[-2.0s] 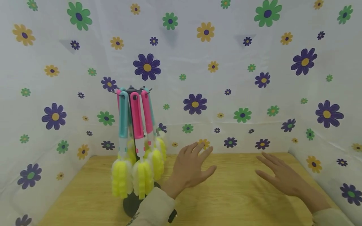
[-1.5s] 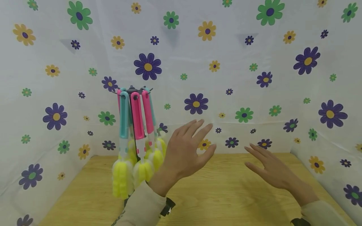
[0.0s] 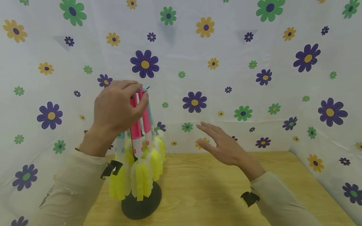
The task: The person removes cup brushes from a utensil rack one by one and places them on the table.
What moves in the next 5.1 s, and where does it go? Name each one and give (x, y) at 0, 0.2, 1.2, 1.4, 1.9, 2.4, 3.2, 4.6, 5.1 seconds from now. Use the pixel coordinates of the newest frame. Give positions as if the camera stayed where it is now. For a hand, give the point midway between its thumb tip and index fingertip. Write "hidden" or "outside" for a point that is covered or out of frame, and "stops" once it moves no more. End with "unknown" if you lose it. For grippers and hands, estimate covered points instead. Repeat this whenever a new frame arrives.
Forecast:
pink-handled yellow sponge brush: (148, 136) (148, 136) (148, 136) (148, 136) (134, 134) (136, 134) (188, 133) (197, 179) (192, 190)
left hand: (141, 92) (137, 93) (123, 93) (122, 92) (121, 93) (118, 93) (118, 93) (123, 92) (122, 92)
right hand: (192, 133) (187, 135) (152, 130) (143, 130) (131, 129) (134, 128) (184, 126) (191, 159) (186, 172)

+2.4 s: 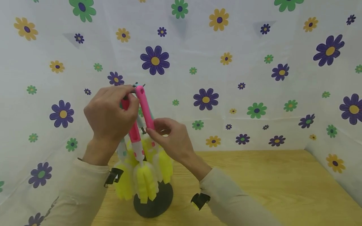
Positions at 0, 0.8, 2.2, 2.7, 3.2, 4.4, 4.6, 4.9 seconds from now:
pink-handled yellow sponge brush: (153, 136) (207, 135) (210, 179) (204, 189) (204, 194) stops
right hand: (146, 127) (198, 125) (203, 158) (197, 170) (196, 177) (201, 170) (202, 163) (196, 154)

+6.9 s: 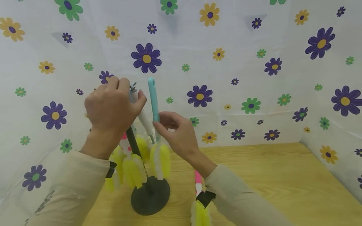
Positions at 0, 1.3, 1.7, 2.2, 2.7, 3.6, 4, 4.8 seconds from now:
teal-handled yellow sponge brush: (157, 129) (214, 149) (222, 178) (219, 190) stops
left hand: (129, 90) (125, 89) (125, 88) (121, 91) (117, 93) (119, 91) (119, 93) (121, 89)
right hand: (152, 120) (205, 132) (210, 156) (210, 173) (207, 177) (208, 177) (207, 176) (172, 132)

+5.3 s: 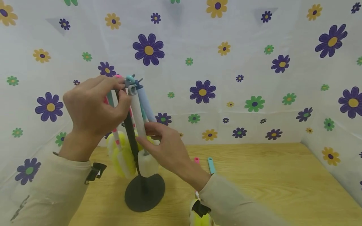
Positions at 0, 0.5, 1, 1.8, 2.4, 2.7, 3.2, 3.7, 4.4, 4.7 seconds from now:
white-handled white sponge brush: (141, 133) (142, 133) (173, 127) (251, 162) (242, 192) (239, 193) stops
left hand: (120, 87) (121, 89) (127, 88) (129, 86) (127, 86) stops
right hand: (137, 131) (137, 134) (169, 122) (239, 150) (229, 178) (227, 180) stops

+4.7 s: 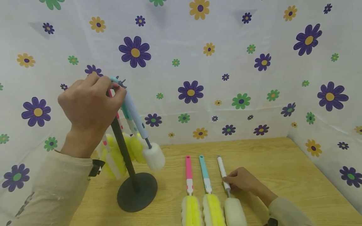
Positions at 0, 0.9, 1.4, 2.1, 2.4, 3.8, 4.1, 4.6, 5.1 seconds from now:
light blue-handled white sponge brush: (142, 130) (142, 130) (142, 130) (130, 135) (127, 135) (200, 123) (230, 126) (249, 169) (243, 183)
left hand: (110, 87) (108, 88) (108, 84) (100, 85) (99, 85) (96, 87) (106, 87) (103, 82) (101, 82)
right hand: (216, 177) (217, 167) (200, 141) (133, 128) (126, 131) (193, 118) (222, 121) (235, 154) (230, 168)

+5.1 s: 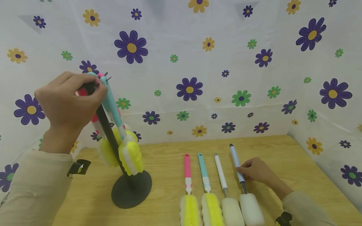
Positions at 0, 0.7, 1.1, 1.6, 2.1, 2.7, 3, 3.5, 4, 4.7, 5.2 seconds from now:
teal-handled yellow sponge brush: (120, 126) (120, 126) (120, 126) (120, 126) (120, 126) (120, 126) (120, 126) (102, 133) (95, 135) (105, 126) (193, 105)
left hand: (94, 79) (89, 79) (90, 80) (87, 79) (88, 81) (87, 82) (87, 82) (87, 81) (86, 82) (95, 91) (94, 83)
right hand: (229, 167) (228, 173) (228, 173) (226, 173) (232, 165) (209, 134) (167, 131) (116, 131) (104, 129) (123, 120) (192, 104)

